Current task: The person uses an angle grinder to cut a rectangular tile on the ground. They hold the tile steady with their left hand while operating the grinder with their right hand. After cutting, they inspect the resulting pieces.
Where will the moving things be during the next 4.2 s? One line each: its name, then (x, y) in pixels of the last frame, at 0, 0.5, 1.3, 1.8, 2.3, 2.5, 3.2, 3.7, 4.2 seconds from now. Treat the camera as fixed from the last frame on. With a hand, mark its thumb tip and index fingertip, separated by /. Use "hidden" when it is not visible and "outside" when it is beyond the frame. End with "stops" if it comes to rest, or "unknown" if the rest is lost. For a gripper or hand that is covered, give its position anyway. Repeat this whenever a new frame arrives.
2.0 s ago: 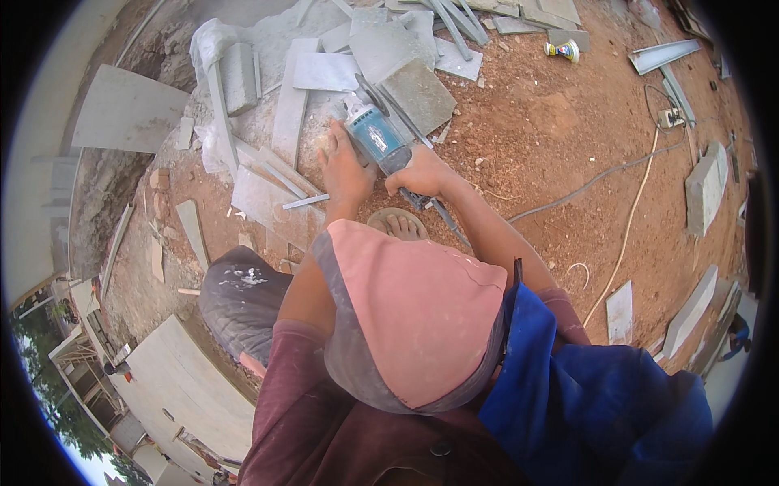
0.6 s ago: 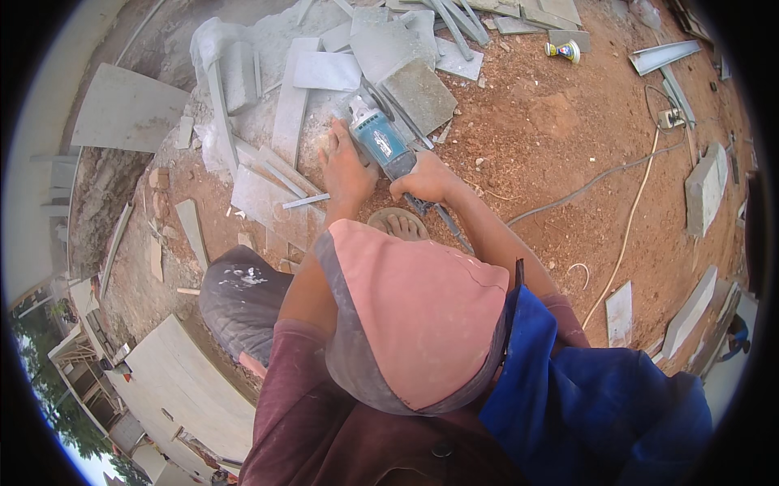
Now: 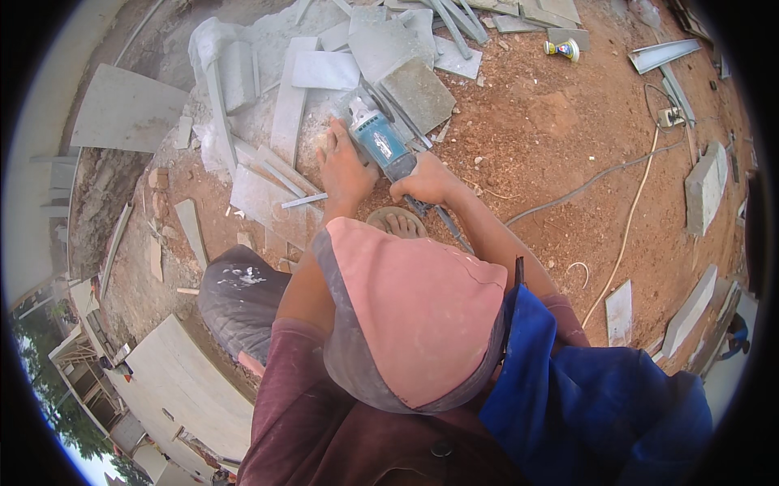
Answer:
teal angle grinder: (381, 140) (383, 143) (385, 146) (386, 148) (387, 150) (389, 151) (391, 153) (393, 156) (396, 158)
right hand: (396, 194)/(405, 185) (399, 197)/(407, 188) (401, 201)/(411, 193) (403, 203)/(414, 194) (404, 206)/(414, 197) (405, 205)/(417, 197) (407, 209)/(418, 200) stops

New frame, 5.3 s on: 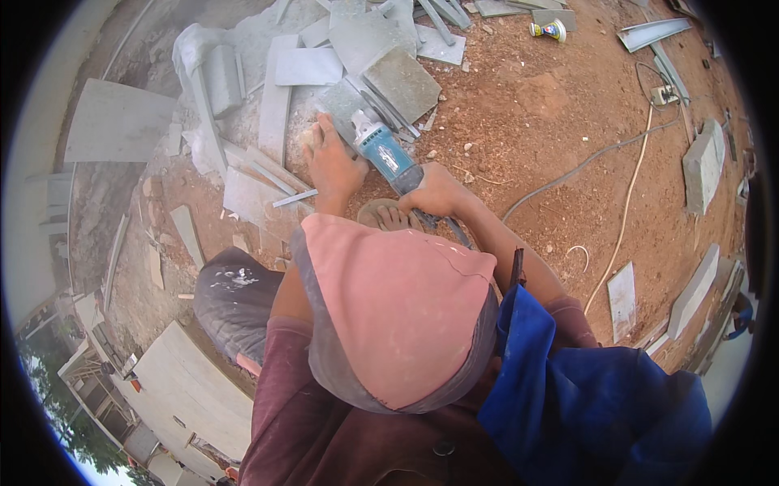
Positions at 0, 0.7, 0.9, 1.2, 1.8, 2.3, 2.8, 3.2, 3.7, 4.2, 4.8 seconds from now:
teal angle grinder: (386, 153) (431, 156) (472, 149) (488, 156) (443, 145) (367, 116) (337, 109) stops
left hand: (360, 156)/(318, 115) (371, 156)/(323, 118) (350, 134)/(331, 103) (349, 111)/(351, 93) (336, 132)/(310, 120) (349, 141)/(323, 123) (339, 139)/(332, 116) (347, 137)/(336, 127) (342, 139)/(332, 119) (346, 138)/(337, 128) (347, 139)/(337, 128)
right hand: (403, 208)/(415, 200) (435, 214)/(442, 196) (464, 209)/(472, 196) (477, 215)/(486, 203) (438, 205)/(445, 191) (375, 174)/(386, 152) (349, 164)/(363, 150) stops

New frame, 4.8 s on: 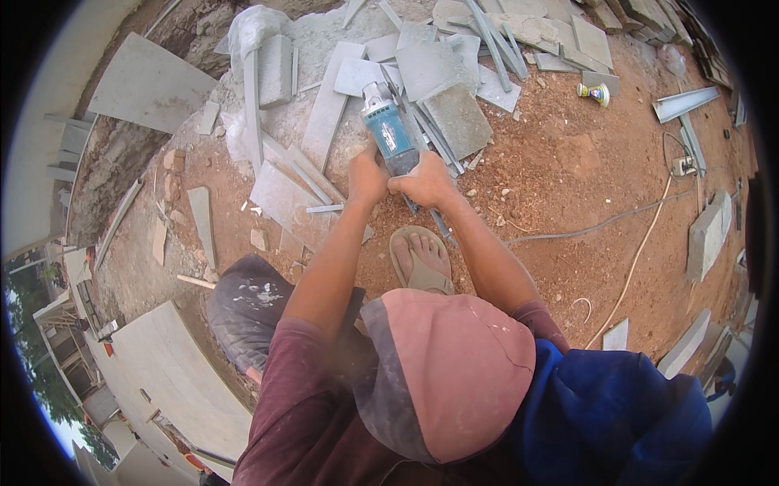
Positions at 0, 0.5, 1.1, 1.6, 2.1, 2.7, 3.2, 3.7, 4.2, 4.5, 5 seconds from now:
teal angle grinder: (388, 129) (389, 128) (391, 133) (394, 138) (398, 145) (399, 148) (403, 153) (404, 159) (408, 166) (408, 168) (410, 173)
left hand: (392, 161)/(382, 147) (390, 158)/(382, 144) (391, 158)/(381, 135) (383, 158)/(382, 139) (383, 157)/(385, 147) (391, 157)/(384, 150) (387, 156)/(386, 150) (386, 157)/(377, 137) (391, 161)/(375, 131) stops
right hand: (392, 186)/(406, 176) (392, 184)/(408, 172) (397, 191)/(411, 179) (400, 196)/(414, 185) (406, 200)/(418, 192) (405, 206)/(418, 196) (408, 209)/(422, 200) (411, 218)/(422, 206) (415, 225)/(424, 212) (414, 224)/(426, 215) (418, 230)/(429, 219)

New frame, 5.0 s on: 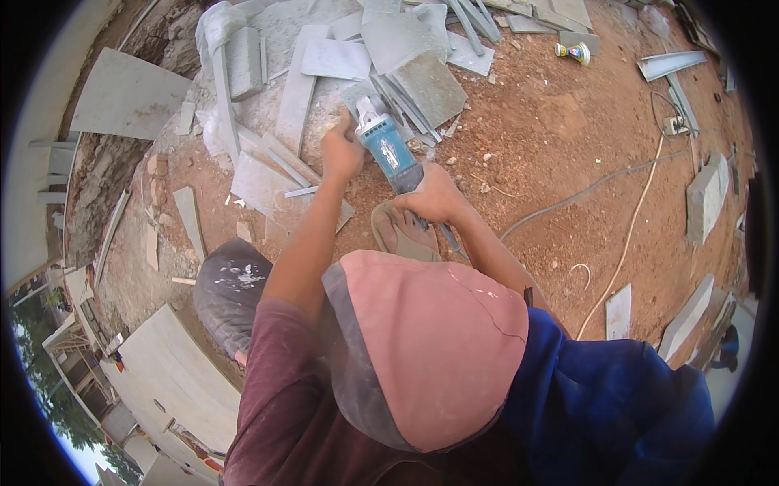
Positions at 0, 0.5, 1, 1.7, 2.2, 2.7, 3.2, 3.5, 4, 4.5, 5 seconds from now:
teal angle grinder: (386, 146) (391, 150) (396, 155) (399, 165) (404, 172) (406, 179) (411, 184) (411, 185) (411, 185) (411, 183) (406, 177)
right hand: (399, 203)/(410, 191) (399, 206)/(413, 199) (405, 213)/(417, 205) (412, 223)/(420, 210) (414, 229)/(421, 215) (414, 234)/(425, 217) (420, 239)/(431, 217) (423, 239)/(429, 216) (418, 238)/(429, 217) (418, 235)/(430, 217) (408, 227)/(422, 212)

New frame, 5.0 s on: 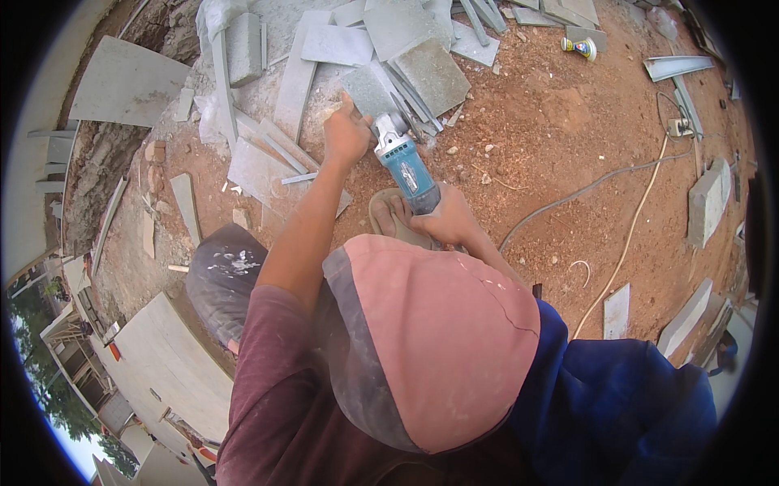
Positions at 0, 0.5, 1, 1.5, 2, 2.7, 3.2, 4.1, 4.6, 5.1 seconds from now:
teal angle grinder: (407, 165) (404, 159) (401, 151) (399, 147) (397, 142) (394, 136) (393, 132) (390, 128) (390, 124) (387, 121)
right hand: (407, 217)/(422, 201) (408, 212)/(420, 193) (404, 206)/(418, 190) (402, 203)/(418, 185) (405, 199)/(413, 183) (400, 193)/(413, 176) (401, 188)/(410, 168) (399, 184)/(410, 169) stops

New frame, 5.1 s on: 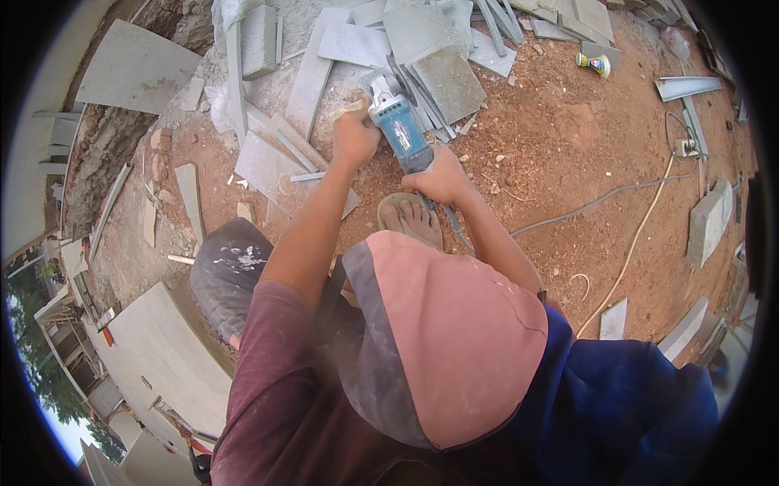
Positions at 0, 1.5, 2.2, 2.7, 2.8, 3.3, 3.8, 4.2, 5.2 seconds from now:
teal angle grinder: (399, 125) (391, 118) (386, 110) (384, 106) (383, 106) (381, 100) (375, 88) (371, 77) (376, 84)
left hand: (372, 126)/(370, 103) (368, 122)/(375, 120) (371, 122)/(373, 123) (375, 121)/(375, 115) (376, 121)/(375, 114) (376, 123)/(375, 114) (380, 128)/(376, 118) (382, 127)/(375, 114) (376, 127)/(374, 104)
right hand: (409, 184)/(418, 174) (400, 172)/(413, 161) (395, 167)/(407, 158) (393, 164)/(407, 148) (392, 164)/(406, 148) (392, 159)/(405, 146) (381, 144)/(400, 133) (376, 134)/(398, 121) (380, 139)/(400, 133)

